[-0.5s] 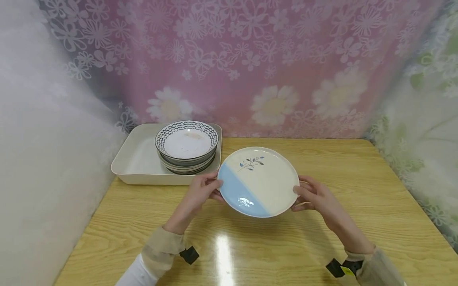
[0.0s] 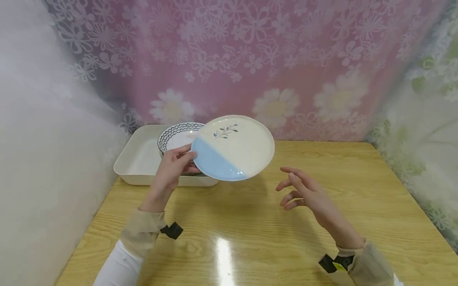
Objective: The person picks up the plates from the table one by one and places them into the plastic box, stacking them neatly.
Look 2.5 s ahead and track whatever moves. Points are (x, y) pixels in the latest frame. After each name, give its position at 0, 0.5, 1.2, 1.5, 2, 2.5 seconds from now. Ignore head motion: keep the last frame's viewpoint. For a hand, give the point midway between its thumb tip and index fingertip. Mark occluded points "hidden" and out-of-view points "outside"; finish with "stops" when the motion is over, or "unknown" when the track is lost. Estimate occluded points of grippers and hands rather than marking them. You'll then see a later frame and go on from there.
blue and cream plate with leaf motif: (233, 148) (194, 130) (187, 139) (187, 139) (186, 139) hidden
left hand: (202, 149) (169, 136) (164, 141) stops
right hand: (289, 172) (289, 176) (290, 179) (290, 180) (287, 181) unknown

